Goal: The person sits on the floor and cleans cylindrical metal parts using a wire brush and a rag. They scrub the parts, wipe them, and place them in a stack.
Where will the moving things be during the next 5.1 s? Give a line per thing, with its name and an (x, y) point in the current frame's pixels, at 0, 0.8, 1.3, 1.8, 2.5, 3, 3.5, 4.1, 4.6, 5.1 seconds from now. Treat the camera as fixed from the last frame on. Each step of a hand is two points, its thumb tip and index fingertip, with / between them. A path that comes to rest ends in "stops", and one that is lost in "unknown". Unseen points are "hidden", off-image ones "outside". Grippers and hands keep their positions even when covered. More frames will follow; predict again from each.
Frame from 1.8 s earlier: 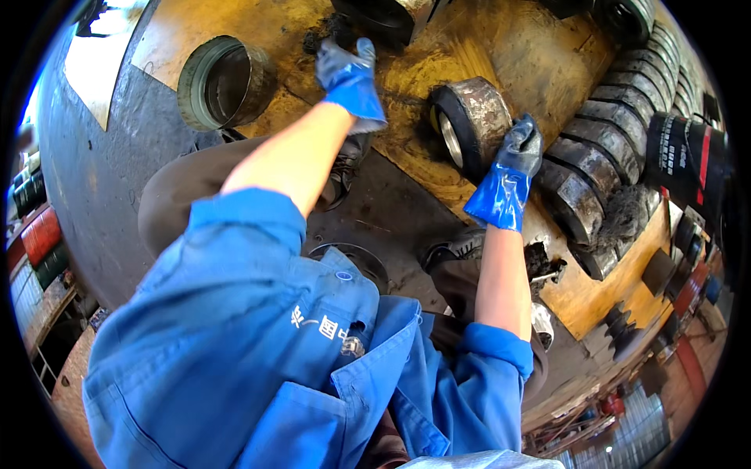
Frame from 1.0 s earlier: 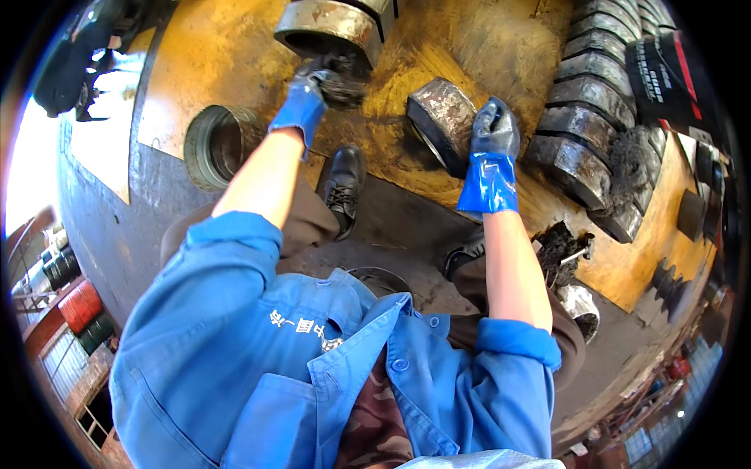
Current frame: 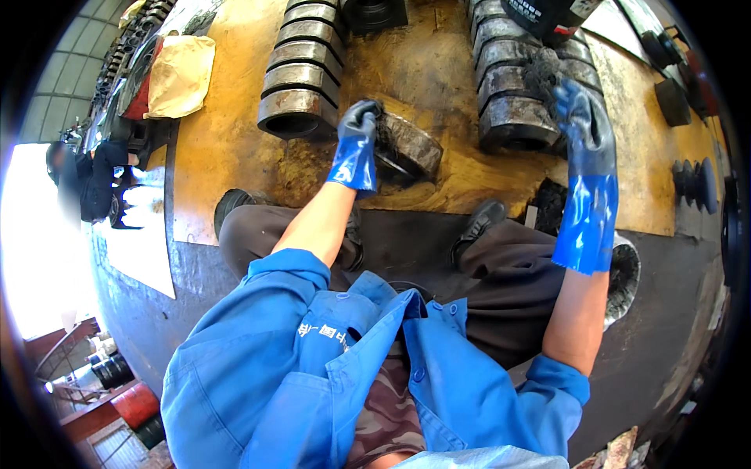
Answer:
dark greasy wad of rag: (378, 117) (447, 143) (379, 110) (376, 128) (388, 102) (412, 131) (430, 153) (419, 122) (447, 171) (358, 116)
left hand: (370, 111)/(369, 105) (439, 170)/(448, 162) (375, 105)/(377, 101) (367, 136)/(369, 133) (380, 114)/(381, 103) (455, 167)/(460, 164) (439, 179)/(433, 177) (408, 132)/(413, 132) (447, 176)/(444, 173) (355, 105)/(364, 98)
right hand: (577, 105)/(568, 84) (570, 85)/(563, 71) (622, 131)/(611, 118) (632, 145)/(621, 134) (626, 165)/(617, 154) (617, 156)/(610, 145) (612, 150)/(604, 138) (608, 161)/(602, 146) (608, 169)/(603, 154) (592, 147)/(589, 131)

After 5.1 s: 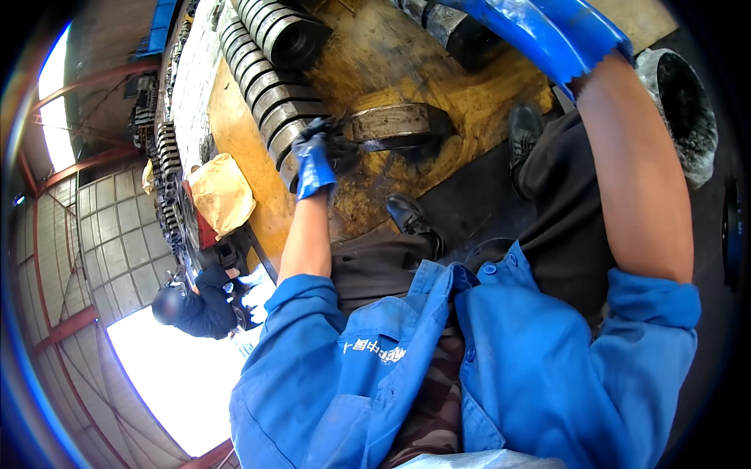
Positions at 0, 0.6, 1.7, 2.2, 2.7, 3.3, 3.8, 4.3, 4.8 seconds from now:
dark greasy wad of rag: (333, 141) (307, 109) (287, 106) (255, 150) (296, 135) (292, 110) (283, 135) (274, 148) (280, 133)
flat metal scraper with crossbar: (564, 101) hidden hidden (576, 128) (578, 131) (639, 55) outside (474, 115) (465, 128)
left hand: (323, 136)/(325, 125) (287, 103)/(284, 80) (275, 110)/(275, 85) (260, 145)/(264, 128) (282, 127)/(283, 111) (271, 103)/(277, 106) (269, 124)/(273, 124) (253, 142)/(263, 134) (269, 116)/(284, 108)
right hand: outside (277, 67)/(279, 48) (301, 43)/(274, 13) (583, 159)/(584, 175) (578, 154)/(572, 161) (650, 87)/(639, 81) outside (491, 116)/(486, 105) (482, 120)/(480, 129)

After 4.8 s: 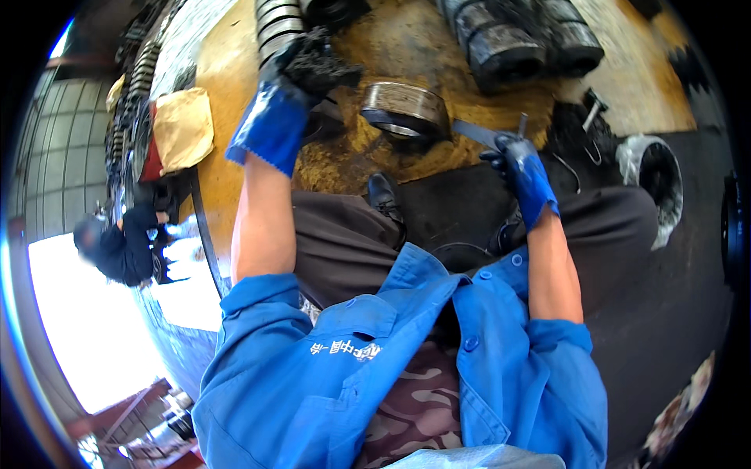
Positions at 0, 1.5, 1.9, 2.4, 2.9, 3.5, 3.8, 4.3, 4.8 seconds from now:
dark greasy wad of rag: (319, 64) (382, 113) (398, 109) (384, 111) (393, 110) (387, 111) (389, 112) (392, 112) (376, 95)
flat metal scraper with crossbar: (483, 136) (462, 153) (476, 145) (459, 135) (470, 150) (462, 150) (464, 149) (470, 144) (473, 120)
left hand: (320, 43)/(337, 44) (385, 114)/(391, 101) (400, 107)/(406, 95) (384, 94)/(387, 91) (393, 94)/(398, 92) (388, 97)/(394, 94) (389, 95)/(394, 93) (395, 93)/(400, 93) (386, 88)/(394, 89)
right hand: (500, 136)/(491, 144) (465, 163)/(460, 155) (476, 147)/(470, 144) (461, 137)/(457, 140) (471, 161)/(464, 156) (468, 165)/(462, 155) (472, 163)/(466, 156) (477, 146)/(472, 144) (489, 126)/(479, 132)

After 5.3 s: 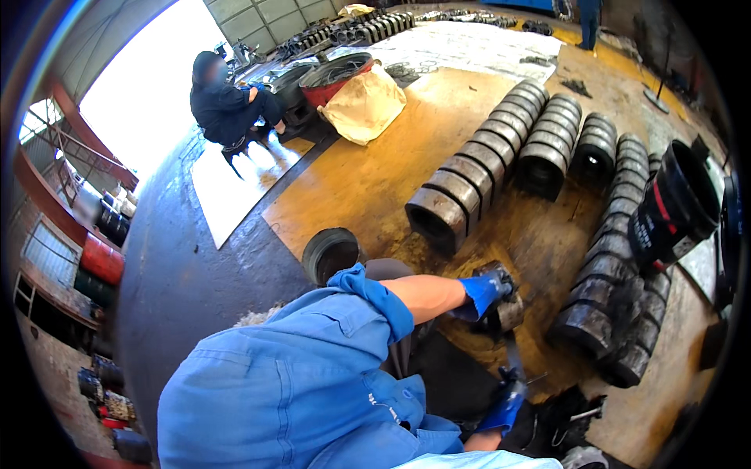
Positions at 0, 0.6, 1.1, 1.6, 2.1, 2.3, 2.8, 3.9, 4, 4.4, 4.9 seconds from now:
flat metal scraper with crossbar: (514, 356) (512, 352) (510, 354) (510, 358) (503, 358) (506, 356) (497, 355) (507, 357) stops
left hand: (509, 293)/(512, 294) (511, 292)/(511, 292) (509, 290)/(508, 289) (509, 294)/(510, 296) (504, 282)/(507, 282) (505, 281)/(510, 282) (504, 277)/(507, 279) (507, 284)/(510, 285) (503, 276)/(506, 277) (508, 281)/(511, 283) (505, 276)/(508, 277)
right hand: (517, 373)/(508, 370) (517, 365)/(506, 367) (511, 363)/(498, 363) (513, 365)/(506, 366) (498, 367)/(492, 362) (495, 369)/(494, 363) (488, 366)/(489, 357) (499, 367)/(497, 359) (494, 365)/(493, 357) (496, 364)/(489, 363) (503, 357)/(494, 354)

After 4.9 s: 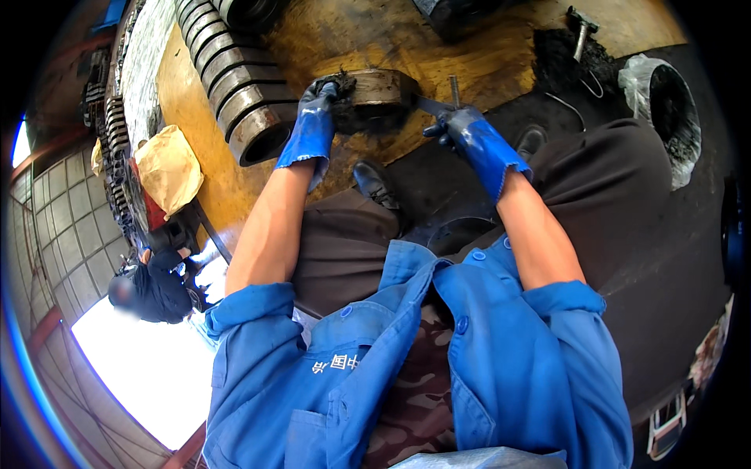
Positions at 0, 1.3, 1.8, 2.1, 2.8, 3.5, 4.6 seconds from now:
dark greasy wad of rag: (340, 98) (341, 99) (343, 95) (345, 94) (336, 87) (264, 67) (252, 97)
flat metal scraper with crossbar: (435, 108) (441, 111) (445, 108) (442, 105) (412, 124) (399, 122) (352, 165)
left hand: (331, 81)/(337, 75) (331, 80)/(337, 74) (334, 78)/(339, 73) (336, 81)/(342, 76) (329, 69)/(343, 67) (246, 81)/(258, 68) (222, 122)/(211, 106)
right hand: (439, 112)/(431, 120) (452, 119)/(441, 123) (447, 113)/(439, 118) (445, 113)/(439, 119) (446, 154)/(431, 130) (447, 135)/(421, 110) (414, 137)/(409, 133)

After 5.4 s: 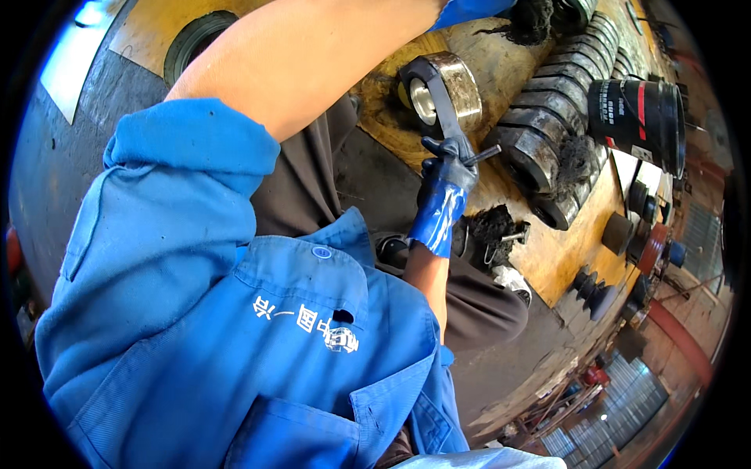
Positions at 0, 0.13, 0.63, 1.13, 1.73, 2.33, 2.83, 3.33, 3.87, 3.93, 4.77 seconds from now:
dark greasy wad of rag: (528, 21) (529, 17) (524, 36) (525, 42) (526, 48) (514, 153) (541, 151) (533, 161) (511, 141) (506, 140) (454, 112)
flat metal scraper with crossbar: (449, 121) (454, 131) (500, 181) (489, 208) (521, 234) stops
left hand: outside outside outside (506, 3)/outside (548, 21)/(557, 37) (556, 157)/(565, 150) (544, 138)/(551, 132) (536, 157)/(541, 166) (534, 141)/(537, 125) (541, 132)/(544, 123) (535, 47)/(532, 39)
right hand: (447, 151)/(438, 147) (445, 157)/(439, 156) (506, 207)/(499, 206) (493, 223)/(492, 221) (510, 203)/(504, 193) (531, 152)/(528, 136) (534, 156)/(552, 149) (527, 146)/(560, 149) (511, 133)/(520, 126) (504, 133)/(514, 125) (449, 113)/(461, 104)

